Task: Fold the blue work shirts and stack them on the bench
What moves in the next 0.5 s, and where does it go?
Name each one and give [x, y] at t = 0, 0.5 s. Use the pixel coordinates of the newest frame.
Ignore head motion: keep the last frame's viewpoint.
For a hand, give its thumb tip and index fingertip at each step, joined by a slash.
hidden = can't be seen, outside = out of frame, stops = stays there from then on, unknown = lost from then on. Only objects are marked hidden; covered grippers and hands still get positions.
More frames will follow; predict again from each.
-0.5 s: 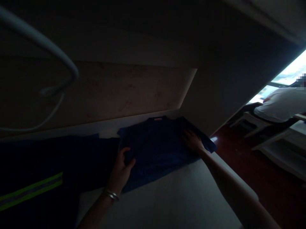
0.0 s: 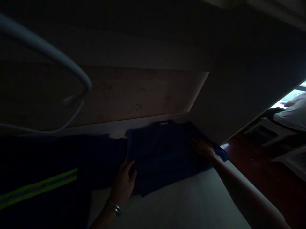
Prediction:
left hand: [134, 169]/[134, 162] [162, 177]/[159, 163]
right hand: [191, 142]/[192, 138] [168, 143]/[169, 137]

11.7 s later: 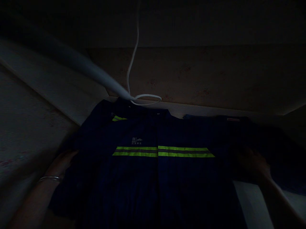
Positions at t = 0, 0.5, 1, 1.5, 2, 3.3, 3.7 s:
navy work shirt with reflective stripe: [158, 181] [158, 179] [159, 177] [161, 176] [160, 173] [165, 169] [167, 168]
left hand: [79, 151]/[78, 152] [85, 145]/[82, 150] unknown
right hand: [236, 148]/[240, 146] [236, 149]/[239, 146] [235, 150]/[240, 146] [235, 150]/[240, 146] [258, 146]/[263, 148] [241, 135]/[251, 130] [199, 158]/[189, 150]

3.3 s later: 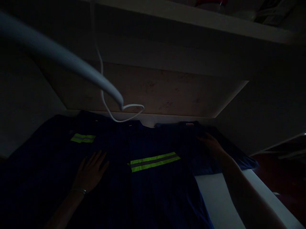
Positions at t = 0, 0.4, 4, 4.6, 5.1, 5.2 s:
navy work shirt with reflective stripe: [141, 188] [142, 186] [129, 181] [123, 160] [126, 154] [126, 154]
right hand: [195, 138]/[200, 132] [168, 166]/[160, 159] [192, 161]/[189, 153] [174, 123]/[171, 121] [160, 133]/[160, 129] [161, 134]/[163, 129]

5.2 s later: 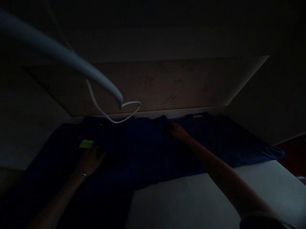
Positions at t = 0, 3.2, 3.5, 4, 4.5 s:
navy work shirt with reflective stripe: [134, 154] [197, 150] [210, 144] [205, 146] [203, 146]
left hand: [105, 152]/[99, 147] [164, 141]/[155, 138] [174, 141]/[168, 133] [176, 124]/[174, 119] [171, 122]/[170, 122]
right hand: [167, 129]/[169, 124] [223, 121]/[222, 117] [239, 119]/[244, 111] [221, 119]/[218, 114] [226, 112]/[225, 113]

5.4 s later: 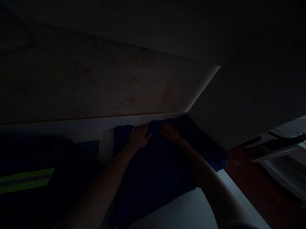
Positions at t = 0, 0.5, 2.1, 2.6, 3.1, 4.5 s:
navy work shirt with reflective stripe: [26, 200] [26, 200] [26, 200] outside outside outside
left hand: [151, 135]/[148, 126] [146, 143]/[144, 134] unknown
right hand: [162, 131]/[160, 125] [179, 131]/[177, 128] unknown

